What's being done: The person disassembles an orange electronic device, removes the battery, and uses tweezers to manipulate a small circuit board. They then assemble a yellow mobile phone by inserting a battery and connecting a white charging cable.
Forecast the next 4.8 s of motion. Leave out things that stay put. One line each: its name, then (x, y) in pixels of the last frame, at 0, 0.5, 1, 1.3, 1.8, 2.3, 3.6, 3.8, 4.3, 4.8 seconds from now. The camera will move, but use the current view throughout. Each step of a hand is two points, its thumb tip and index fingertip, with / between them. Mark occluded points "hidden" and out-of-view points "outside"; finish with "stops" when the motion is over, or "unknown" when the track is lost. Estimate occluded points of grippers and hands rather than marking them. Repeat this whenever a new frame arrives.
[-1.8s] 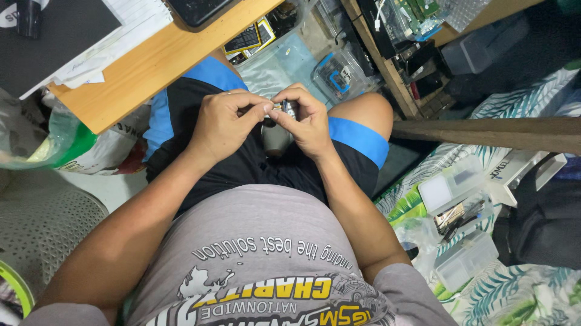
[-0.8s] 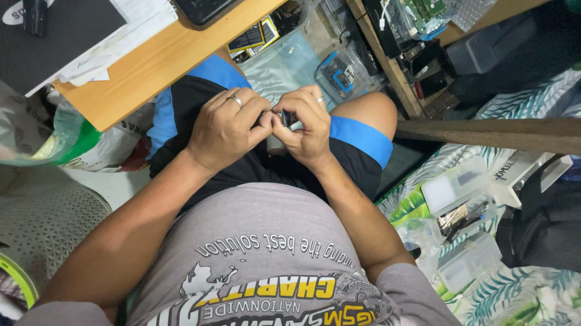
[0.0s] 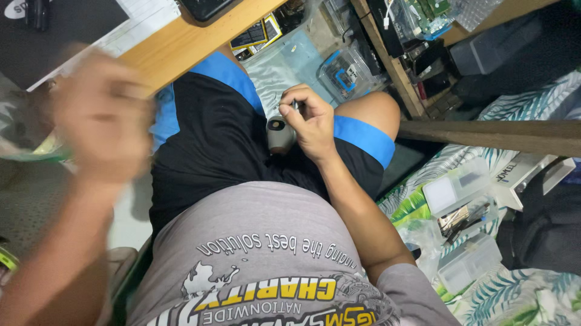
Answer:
small blue circuit board: (296, 107) (289, 107) (276, 130) (277, 131) (272, 129) (277, 122) (299, 79) (304, 73) (336, 68) (325, 85)
left hand: (159, 107)/(157, 112) (113, 141)/(106, 142) (270, 123)/(271, 111) (275, 116)/(277, 105) (269, 110)/(269, 104) (267, 108)/(269, 102) (280, 44)/(280, 31) (286, 38)/(292, 24) (297, 53)/(306, 46) outside
right hand: (280, 110)/(283, 105) (282, 111)/(283, 107) (281, 116)/(276, 115) (284, 113)/(276, 113) (283, 112)/(271, 113) (278, 109)/(267, 109) (296, 44)/(286, 52) (299, 38)/(291, 47) (309, 59)/(308, 62) (309, 71)/(310, 68)

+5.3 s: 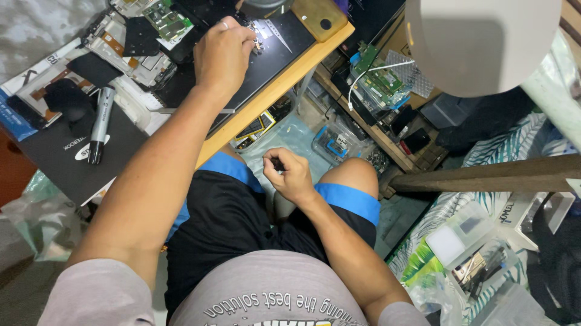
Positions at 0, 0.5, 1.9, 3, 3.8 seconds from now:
small blue circuit board: (277, 164) (278, 160) (250, 172) (266, 197) (271, 188)
left hand: (254, 42)/(252, 37) (269, 171)/(263, 140) (234, 169)/(232, 166) (252, 187)/(254, 187) (260, 189)/(259, 186)
right hand: (265, 160)/(268, 157) (311, 134)/(274, 131) (255, 170)/(248, 166) (277, 196)/(268, 191) (270, 194)/(272, 184)

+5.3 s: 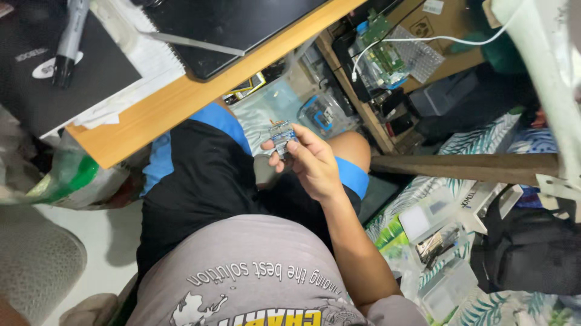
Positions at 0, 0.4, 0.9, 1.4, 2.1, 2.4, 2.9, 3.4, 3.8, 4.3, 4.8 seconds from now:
small blue circuit board: (282, 139) (280, 139) (273, 124) (280, 135) (286, 143) (286, 149) (282, 140) (276, 142) (245, 134) (191, 95) (202, 58)
metal tweezers: (197, 43) (197, 43) (197, 43) (197, 43) (197, 43) (197, 43) (197, 43) (197, 43) (197, 43) (170, 28) (240, 57)
left hand: (68, 113)/(31, 94) (272, 139)/(269, 117) (261, 115)/(260, 107) (262, 121)/(266, 119) (266, 128)/(261, 128) (249, 104)/(243, 102) (16, 123)/(16, 131) (212, 132)/(208, 123) (243, 134)/(245, 125) (191, 93)/(201, 92) (199, 57)/(207, 49)
right hand: (292, 143)/(278, 126) (288, 148)/(279, 122) (285, 150)/(285, 122) (290, 144)/(288, 127) (294, 151)/(293, 135) (294, 155)/(292, 139) (291, 148)/(289, 132) (284, 152)/(285, 136) (263, 149)/(263, 125) (179, 39)/(179, 23) (249, 73)/(252, 69)

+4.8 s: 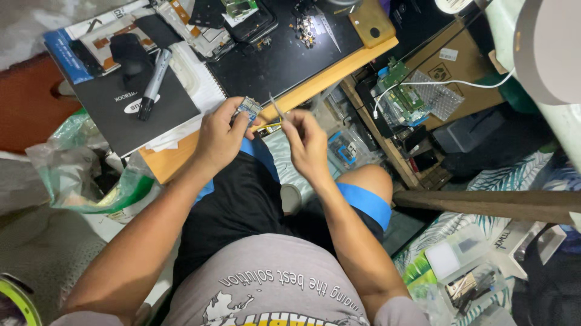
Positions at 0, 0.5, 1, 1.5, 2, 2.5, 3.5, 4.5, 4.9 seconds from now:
metal tweezers: (279, 111) (274, 121) (274, 122) (275, 124) (275, 123) (275, 123) (278, 123) stops
right hand: (285, 122)/(287, 119) (277, 131)/(278, 127) (276, 132)/(277, 128) (275, 132)/(276, 129) (276, 131)/(277, 128) (274, 130)/(275, 127) (279, 134)/(283, 132) (282, 131)/(286, 125) (282, 127)/(282, 122)

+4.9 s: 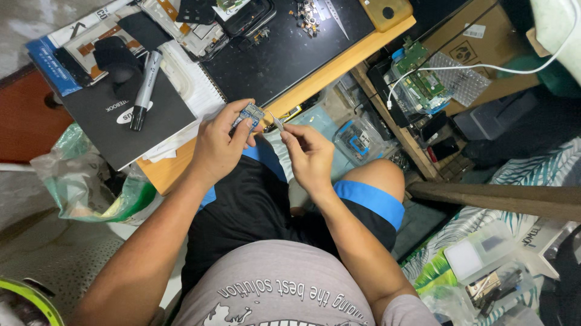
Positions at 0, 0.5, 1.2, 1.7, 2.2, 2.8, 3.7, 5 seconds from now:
metal tweezers: (280, 127) (280, 125) (271, 115) (62, 146) (42, 151) (46, 150) (214, 114) (281, 122)
right hand: (284, 133)/(284, 126) (285, 132)/(286, 126) (274, 122)/(274, 114) (81, 154)/(71, 136) (67, 157)/(61, 145) (65, 153)/(67, 147) (224, 128)/(231, 127) (283, 129)/(285, 120)

